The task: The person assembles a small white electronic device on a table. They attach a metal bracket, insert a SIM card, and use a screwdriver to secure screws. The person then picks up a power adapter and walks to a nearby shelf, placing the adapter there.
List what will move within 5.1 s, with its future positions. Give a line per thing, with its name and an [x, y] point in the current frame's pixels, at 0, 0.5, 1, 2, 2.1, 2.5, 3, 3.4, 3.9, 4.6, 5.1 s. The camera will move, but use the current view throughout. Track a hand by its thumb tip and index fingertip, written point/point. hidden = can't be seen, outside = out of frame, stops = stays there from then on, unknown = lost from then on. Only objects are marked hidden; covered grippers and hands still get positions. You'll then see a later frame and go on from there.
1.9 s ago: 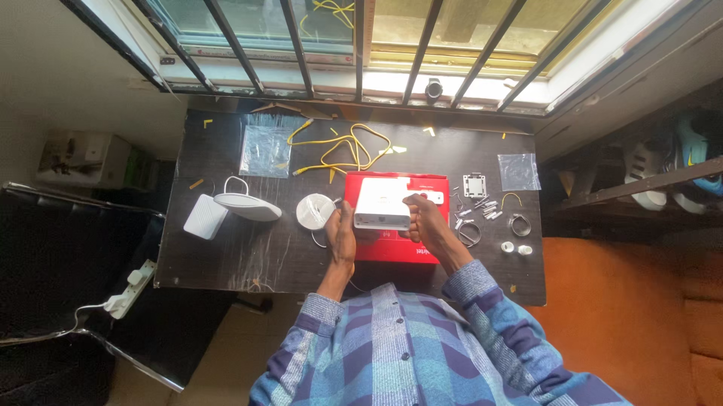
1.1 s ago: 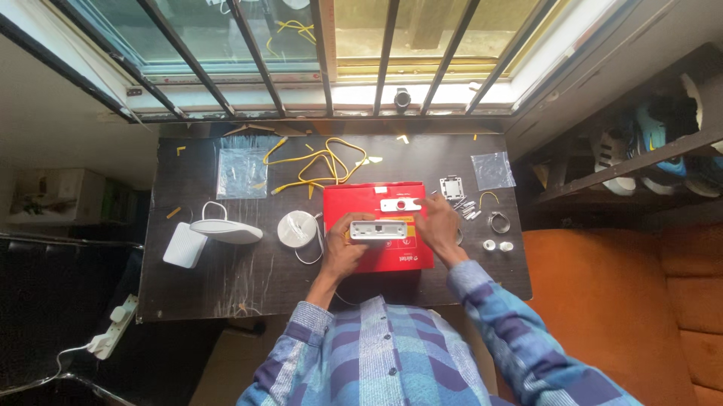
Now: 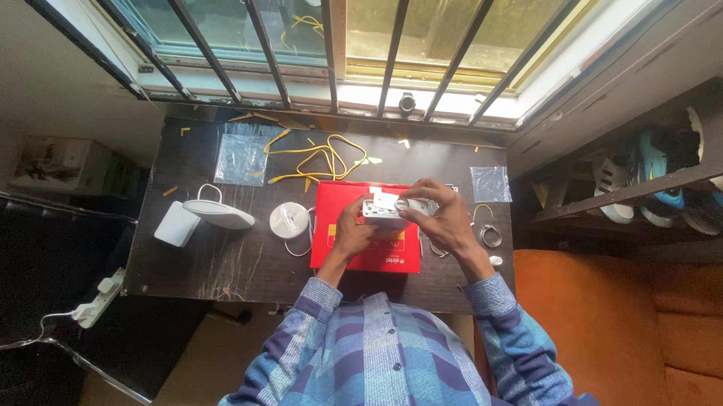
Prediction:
left hand: [383, 223]/[385, 199] [398, 227]/[389, 205] [397, 226]/[389, 204] [394, 206]/[390, 200] [393, 206]/[391, 201] [362, 196]/[389, 199] [369, 200]/[388, 198] [369, 197]/[388, 198] [370, 202]/[389, 200] [374, 203]/[388, 201] [401, 224]/[389, 204]
right hand: [401, 215]/[401, 198] [397, 219]/[396, 202] [398, 220]/[397, 204] [404, 217]/[407, 198] [403, 218]/[407, 200] [400, 217]/[402, 202] [400, 215]/[402, 201] [400, 216]/[402, 203] [400, 216]/[402, 203] [410, 219]/[419, 198] [412, 215]/[415, 202]

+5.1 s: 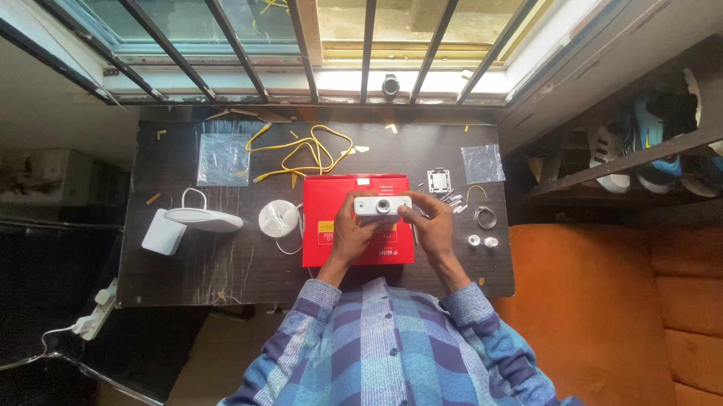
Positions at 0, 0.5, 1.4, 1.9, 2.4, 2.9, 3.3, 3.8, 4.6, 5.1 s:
white router unit: [381, 218] [381, 215] [380, 215] [379, 214] [373, 212] [375, 203] [371, 203] [371, 202] [381, 201] [377, 203]
white cover plate with round hole: [383, 205] [382, 203] [382, 202] [381, 200] [381, 198] [391, 196] [383, 194] [382, 194] [422, 179] [392, 191]
left hand: [389, 219]/[375, 198] [356, 202]/[372, 194] [359, 203]/[374, 194] [384, 219]/[373, 197] [379, 214]/[365, 185] [386, 213]/[371, 180] [366, 215]/[367, 179] [374, 210]/[372, 190] [367, 213]/[370, 189] [379, 217]/[371, 190]
right hand: [400, 208]/[402, 194] [404, 195]/[398, 190] [403, 195]/[397, 191] [403, 193]/[402, 187] [377, 205]/[386, 192] [393, 203]/[390, 187] [390, 203]/[379, 192] [377, 202]/[401, 196] [421, 187]/[431, 177] [391, 199]/[396, 191]

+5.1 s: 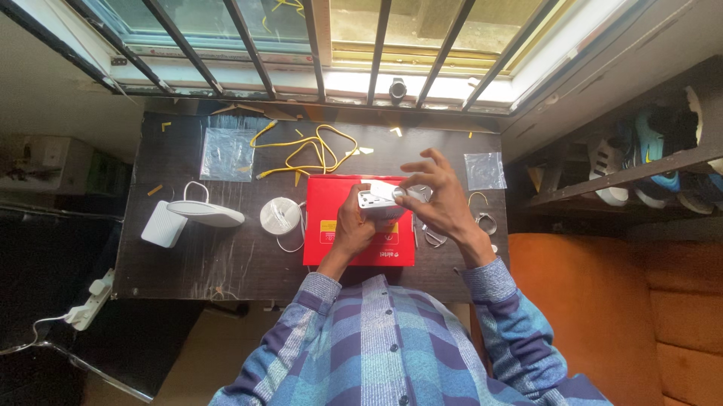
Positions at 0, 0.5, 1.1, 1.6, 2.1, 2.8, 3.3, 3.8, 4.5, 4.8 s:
white cover plate with round hole: [398, 193] [406, 188] [426, 189] [431, 185] [435, 184] [428, 187] [394, 190] [386, 197] stops
left hand: [383, 219]/[376, 191] [375, 215]/[376, 192] [370, 215]/[376, 189] [371, 217]/[377, 192] [373, 216]/[377, 193] [370, 218]/[376, 194] [376, 216]/[377, 190] [372, 214]/[376, 188] [384, 214]/[377, 190] [366, 193]/[377, 189]
right hand: [396, 201]/[402, 193] [406, 194]/[413, 187] [436, 181]/[426, 188] [446, 176]/[432, 185] [448, 176]/[431, 185] [440, 178]/[427, 188] [394, 193]/[398, 186] [386, 205]/[387, 192] [387, 203]/[385, 191] [391, 201]/[392, 178]

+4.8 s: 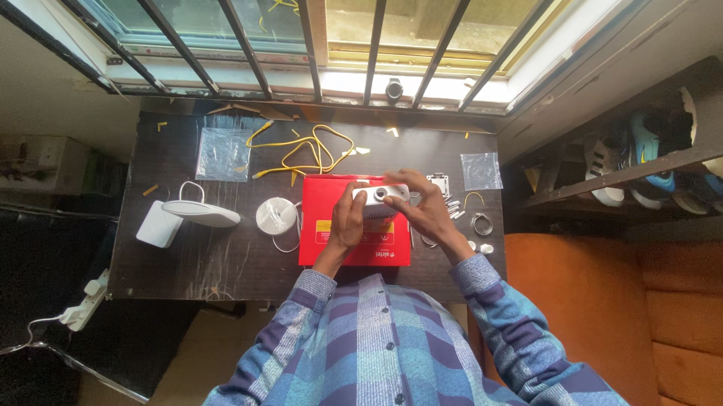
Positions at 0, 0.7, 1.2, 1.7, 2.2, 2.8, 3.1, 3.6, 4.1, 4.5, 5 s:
white router unit: [380, 210] [380, 214] [383, 210] [383, 210] [381, 209] [376, 217] [364, 214] [358, 211] [361, 204] stops
white cover plate with round hole: [381, 194] [381, 203] [382, 200] [381, 202] [378, 200] [373, 208] [361, 205] [361, 198] [375, 175] [415, 171] [420, 182]
left hand: [361, 192]/[371, 189] [394, 217]/[376, 195] [393, 203]/[378, 192] [393, 207]/[376, 199] [370, 221]/[370, 200] [366, 226]/[367, 207] [354, 222]/[356, 204] [367, 211]/[357, 195] [368, 216]/[357, 197] [366, 217]/[356, 196] [364, 208]/[354, 192]
right hand: [385, 201]/[387, 177] [397, 200]/[393, 198] [428, 194]/[417, 196] [414, 224]/[419, 222] [409, 216]/[416, 223] [401, 229]/[411, 232] [412, 206]/[416, 204] [364, 206]/[365, 189] [380, 180]/[382, 173] [429, 167]/[413, 172] [435, 179]/[413, 185]

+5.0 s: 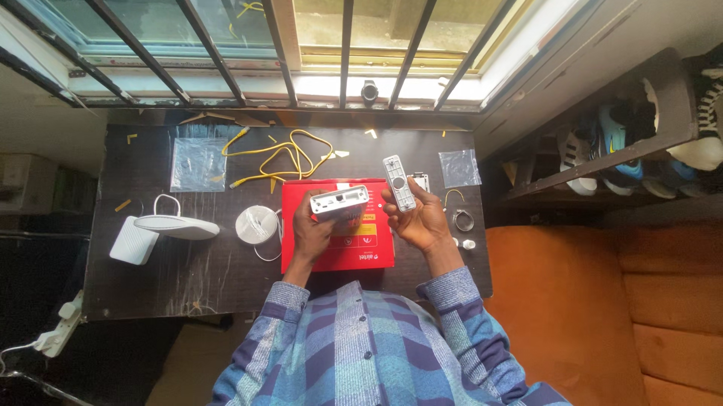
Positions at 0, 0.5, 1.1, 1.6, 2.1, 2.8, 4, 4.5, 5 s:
white router unit: [339, 204] [331, 214] [337, 224] stops
white cover plate with round hole: [399, 183] [402, 189] [393, 194] [381, 200] [367, 210] [362, 220] [345, 220] [346, 217] [348, 211]
left hand: [345, 211]/[333, 196] [313, 202]/[301, 200] [316, 215]/[306, 221] [316, 217]/[293, 227] [352, 194]/[361, 189] [350, 203]/[359, 204] [341, 208]/[332, 202] [341, 205]/[334, 198] [343, 200]/[339, 192]
right hand: [414, 179]/[392, 185] [416, 185]/[395, 191] [405, 191]/[392, 192] [394, 197]/[381, 198] [377, 207]/[366, 213] [368, 219]/[362, 224] [357, 241]/[357, 236] [361, 236]/[361, 232] [370, 228]/[360, 233]

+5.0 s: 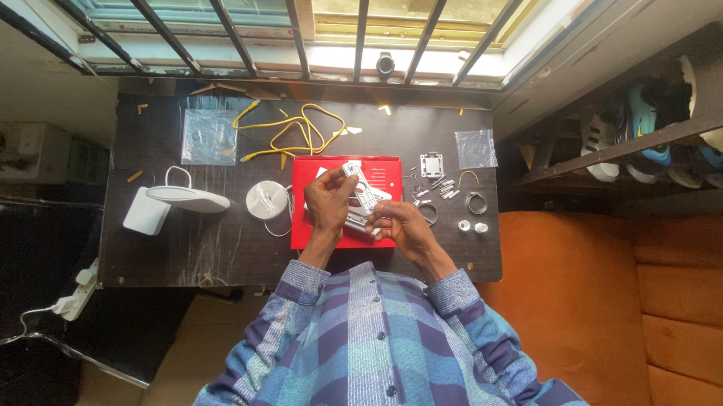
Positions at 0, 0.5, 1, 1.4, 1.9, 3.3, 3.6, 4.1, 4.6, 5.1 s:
white cover plate with round hole: [360, 188] [365, 188] [364, 187] [364, 187] [367, 187] [355, 204] [360, 202] [358, 202] [370, 203] [374, 202]
left hand: [355, 177]/[352, 168] [360, 178]/[358, 166] [359, 176]/[357, 165] [359, 176]/[357, 164] [363, 177]/[360, 165] [352, 193]/[348, 185] [358, 193]/[353, 185] [356, 193]/[352, 184] [372, 192]/[369, 184] [377, 189]/[374, 183]
right hand: [382, 205]/[371, 211] [384, 205]/[375, 211] [379, 207]/[373, 213] [380, 208]/[374, 213] [383, 208]/[376, 213] [393, 185]/[395, 184] [395, 187]/[399, 188] [395, 187]/[397, 187] [382, 185]/[380, 185] [383, 184]/[380, 185]

